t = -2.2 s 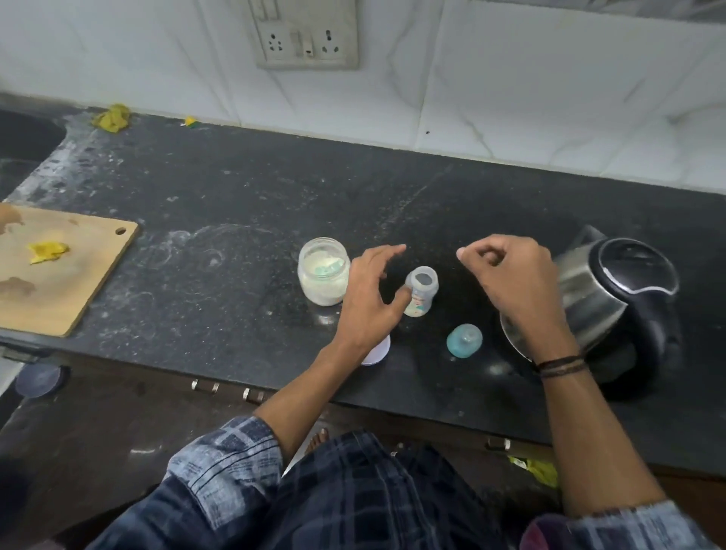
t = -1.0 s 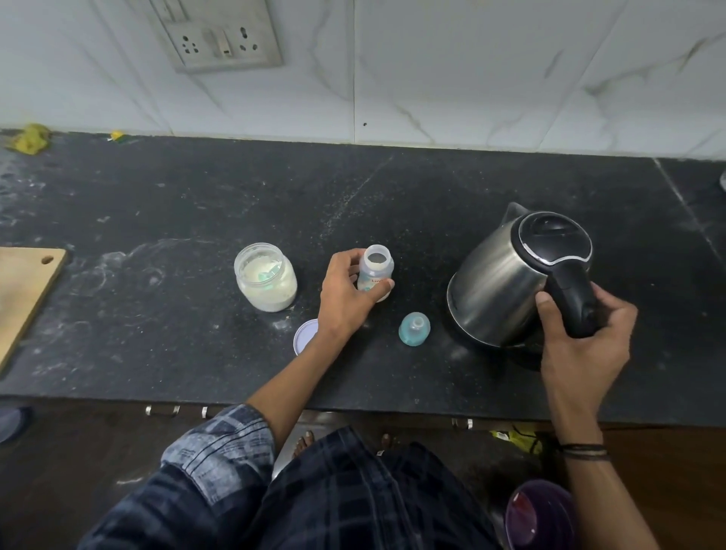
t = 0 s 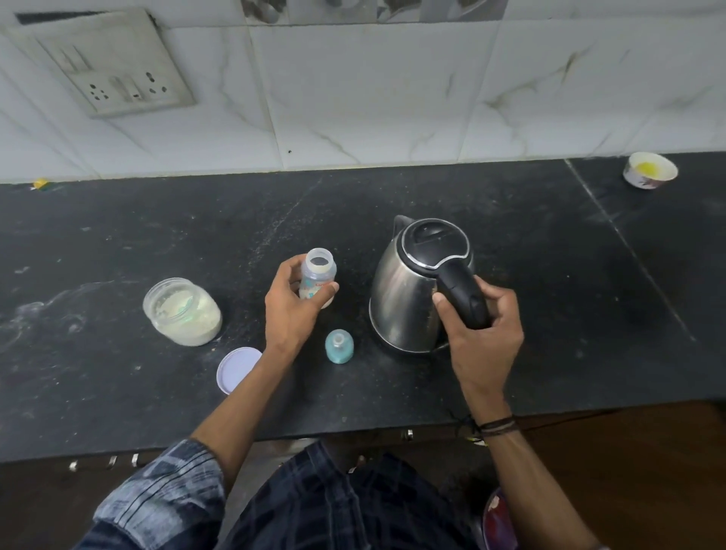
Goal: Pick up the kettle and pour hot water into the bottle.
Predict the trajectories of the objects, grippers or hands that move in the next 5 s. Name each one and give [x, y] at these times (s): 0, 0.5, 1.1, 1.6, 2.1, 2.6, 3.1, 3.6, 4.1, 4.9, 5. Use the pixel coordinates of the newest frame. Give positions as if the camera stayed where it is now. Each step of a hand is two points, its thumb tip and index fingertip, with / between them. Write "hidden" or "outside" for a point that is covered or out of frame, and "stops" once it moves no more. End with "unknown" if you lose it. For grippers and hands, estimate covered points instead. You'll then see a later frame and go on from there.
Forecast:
steel electric kettle with black handle: [422, 286] [411, 292] [388, 295] [376, 287] [369, 274] [361, 265] [357, 260] stops
clear baby bottle: [318, 277] [305, 276] [294, 286] [294, 291] stops
left hand: [334, 286]/[311, 259] [325, 286]/[301, 260] [320, 299]/[286, 275] [318, 307]/[285, 281] stops
right hand: [437, 295]/[471, 282] [430, 290]/[461, 262] [402, 281]/[406, 238] [374, 267]/[370, 225] [360, 255]/[351, 217] [346, 250]/[332, 215] [335, 247]/[324, 214] [332, 244]/[319, 211] stops

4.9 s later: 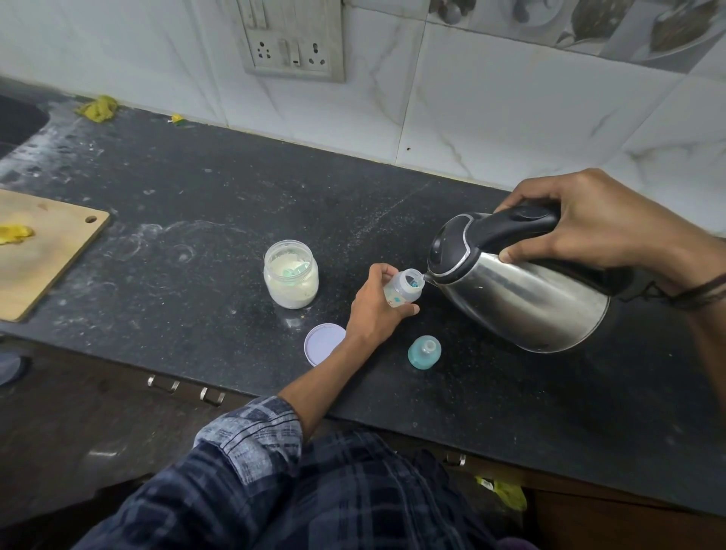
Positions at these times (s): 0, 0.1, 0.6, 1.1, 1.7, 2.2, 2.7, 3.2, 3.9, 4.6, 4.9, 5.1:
steel electric kettle with black handle: [518, 280] [518, 280] [519, 278] [523, 276] [528, 272] [527, 271] [527, 269] [527, 269] [526, 271] [507, 281] [497, 290] [499, 295]
right hand: [497, 259]/[494, 224] [497, 259]/[494, 224] [495, 258]/[493, 222] [496, 256]/[495, 220] [503, 252]/[500, 215] [501, 252]/[499, 214] [500, 251]/[497, 212] [496, 250]/[495, 208] [496, 253]/[493, 212] [490, 260]/[490, 225] [491, 269]/[491, 232] [511, 272]/[515, 234]

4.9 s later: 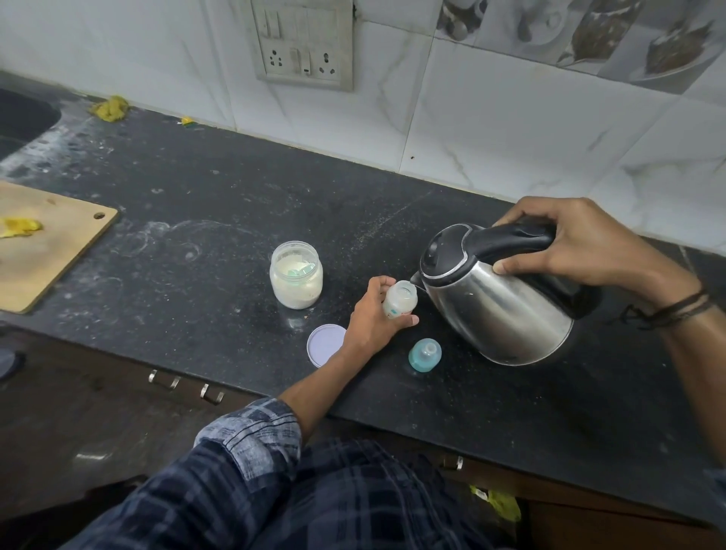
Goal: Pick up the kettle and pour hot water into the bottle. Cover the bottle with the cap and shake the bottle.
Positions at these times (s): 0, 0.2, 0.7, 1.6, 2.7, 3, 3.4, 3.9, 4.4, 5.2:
steel electric kettle with black handle: [499, 293] [501, 299] [528, 308] [538, 322] [545, 321] stops
teal bottle cap with clear cover: [424, 355] [424, 355] [424, 355] [424, 355] [429, 347] [435, 295] [408, 283] stops
right hand: [494, 273]/[494, 237] [513, 276]/[517, 240] [559, 292]/[590, 274] [561, 334]/[598, 342] [416, 358]/[432, 328] [417, 308]/[437, 278] [403, 300]/[404, 265] [397, 301]/[404, 270] [401, 303]/[404, 268] [401, 302]/[402, 261]

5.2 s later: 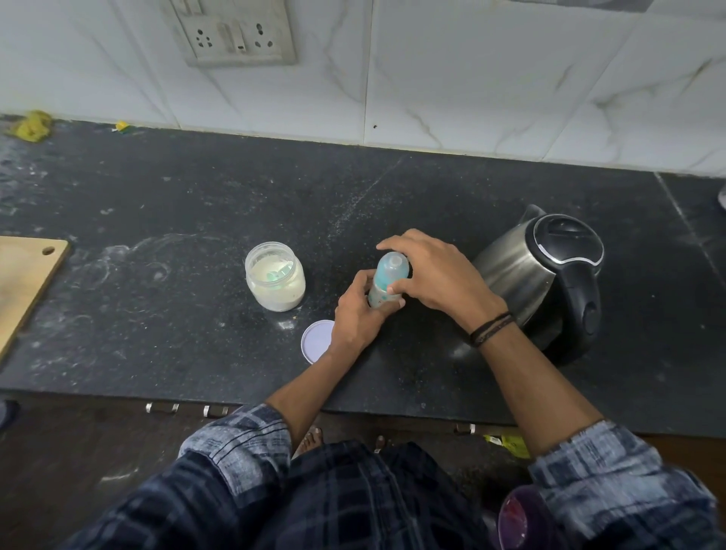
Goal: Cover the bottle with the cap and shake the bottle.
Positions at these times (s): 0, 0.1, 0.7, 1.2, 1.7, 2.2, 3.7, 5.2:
right hand: [389, 287]/[382, 244] [391, 289]/[381, 250] [386, 279]/[382, 242] [379, 268]/[396, 236] [390, 273]/[388, 245] [384, 276]/[391, 237] [383, 295]/[390, 241] [380, 296]/[399, 240]

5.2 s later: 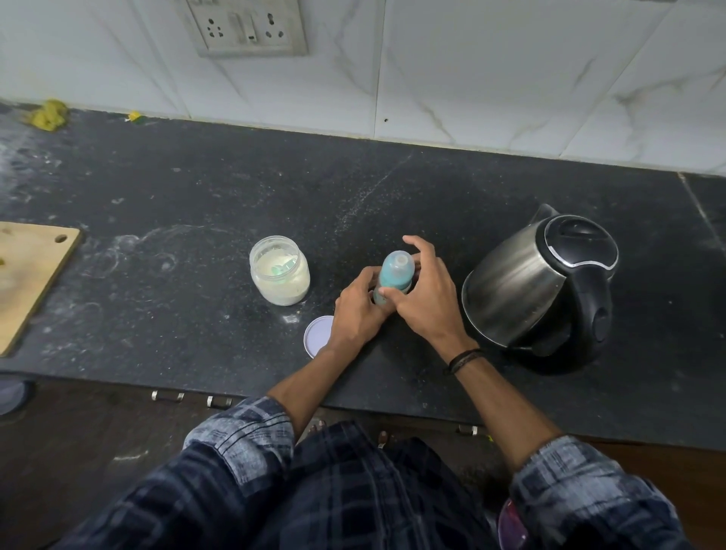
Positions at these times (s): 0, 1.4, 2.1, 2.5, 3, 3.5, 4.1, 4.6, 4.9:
clear baby bottle: [388, 290] [392, 293] [391, 289] [392, 288] [392, 292] [410, 249] [412, 259] [421, 241] [406, 253]
teal bottle cap with clear cover: [396, 270] [396, 271] [397, 268] [397, 268] [397, 268] [464, 217] [447, 208] [482, 199] [442, 202]
left hand: [400, 294]/[389, 277] [394, 299]/[388, 276] [387, 293]/[388, 277] [392, 295]/[387, 271] [358, 300]/[366, 271] [356, 305]/[360, 299] [361, 317]/[358, 305] [351, 309]/[354, 306] [349, 307]/[354, 306]
right hand: [384, 293]/[405, 237] [388, 294]/[394, 248] [382, 290]/[405, 244] [380, 289]/[405, 243] [380, 300]/[399, 242] [412, 247]/[480, 191] [415, 242]/[471, 178] [434, 220]/[497, 180] [412, 231]/[464, 176]

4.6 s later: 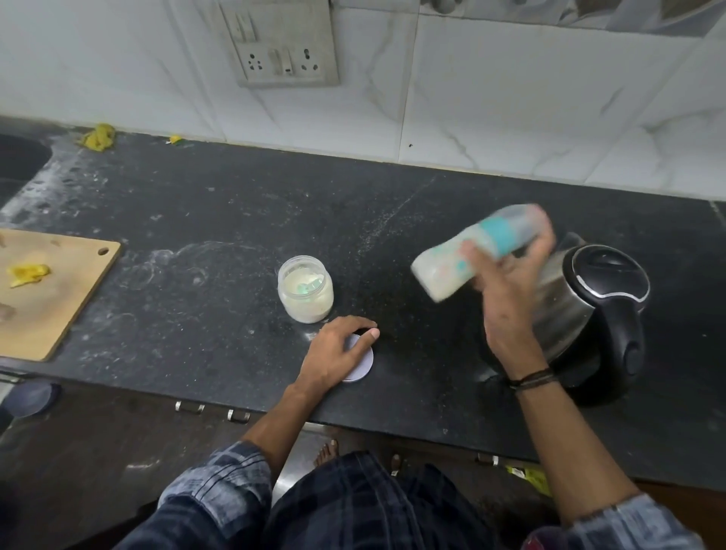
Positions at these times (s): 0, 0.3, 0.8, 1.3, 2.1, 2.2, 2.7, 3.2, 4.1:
clear baby bottle: [447, 266] [432, 278] [442, 267] [475, 237] [507, 229] [460, 261] [511, 227] [516, 222] [475, 240]
teal bottle cap with clear cover: [509, 228] [469, 229] [492, 226] [547, 225] [579, 222] [514, 219] [592, 219] [599, 213] [554, 214]
right hand: [461, 247]/[523, 209] [438, 257]/[491, 205] [452, 246]/[506, 208] [485, 228]/[541, 210] [527, 216]/[567, 208] [481, 231]/[530, 200] [536, 210]/[581, 203] [536, 208]/[585, 200] [495, 218]/[556, 198]

